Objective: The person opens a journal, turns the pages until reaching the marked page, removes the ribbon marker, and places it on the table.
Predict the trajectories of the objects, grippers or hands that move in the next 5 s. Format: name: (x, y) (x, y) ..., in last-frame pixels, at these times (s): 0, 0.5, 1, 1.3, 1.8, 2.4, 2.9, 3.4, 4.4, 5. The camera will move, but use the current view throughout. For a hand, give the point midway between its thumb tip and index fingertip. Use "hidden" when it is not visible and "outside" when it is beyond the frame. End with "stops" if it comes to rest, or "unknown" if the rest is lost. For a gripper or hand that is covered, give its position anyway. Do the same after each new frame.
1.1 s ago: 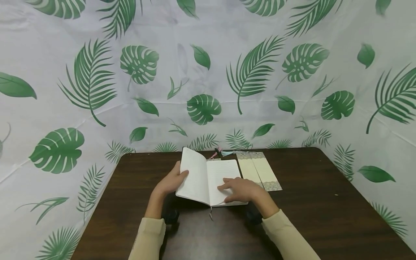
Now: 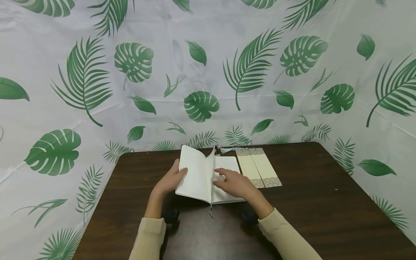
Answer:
right hand: (216, 176) (207, 186) (208, 188) (212, 193) (223, 193) (230, 190) (234, 179) (229, 161) (207, 190) (215, 192)

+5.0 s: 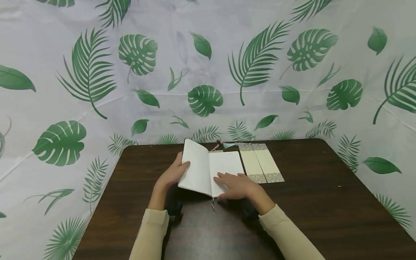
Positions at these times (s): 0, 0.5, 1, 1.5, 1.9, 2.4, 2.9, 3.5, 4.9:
right hand: (218, 187) (227, 185) (230, 185) (238, 175) (237, 158) (222, 166) (211, 178) (207, 183) (225, 186)

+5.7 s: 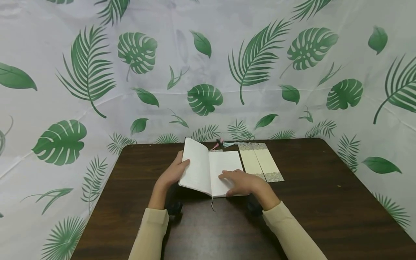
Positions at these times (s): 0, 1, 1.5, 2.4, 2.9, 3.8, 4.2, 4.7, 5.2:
right hand: (225, 187) (230, 173) (227, 154) (206, 177) (208, 176) (224, 187) (227, 185) (235, 175) (230, 160)

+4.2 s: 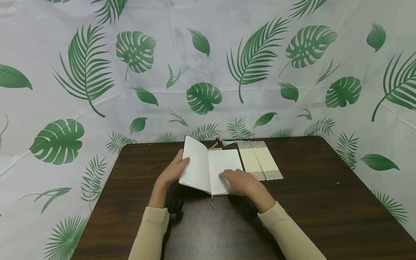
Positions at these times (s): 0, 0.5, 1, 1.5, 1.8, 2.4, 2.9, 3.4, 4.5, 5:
cream bookmark with patterned ends and pink tassel: hidden hidden (218, 173) (218, 173) (218, 173) (218, 173) (212, 172) (209, 171) (236, 158) (252, 156)
right hand: (227, 184) (235, 174) (230, 159) (220, 167) (214, 175) (211, 176) (227, 160) (226, 161) (247, 151) (263, 149)

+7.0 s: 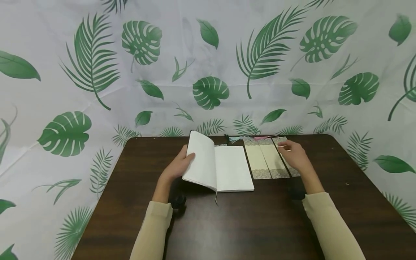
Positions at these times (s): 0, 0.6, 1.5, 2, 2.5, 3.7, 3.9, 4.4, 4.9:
right hand: (281, 145) (232, 166) (230, 183) (232, 183) (237, 182) (217, 171) (214, 175) (210, 182) (217, 178)

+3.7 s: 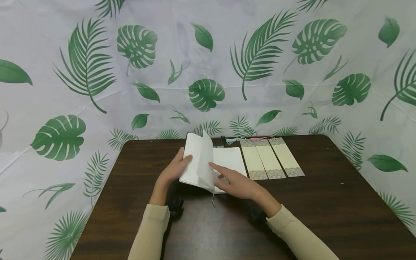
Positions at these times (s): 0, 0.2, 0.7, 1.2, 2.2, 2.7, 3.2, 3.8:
right hand: (214, 172) (211, 176) (207, 183) (214, 180) (226, 184) (236, 181) (237, 155) (219, 170)

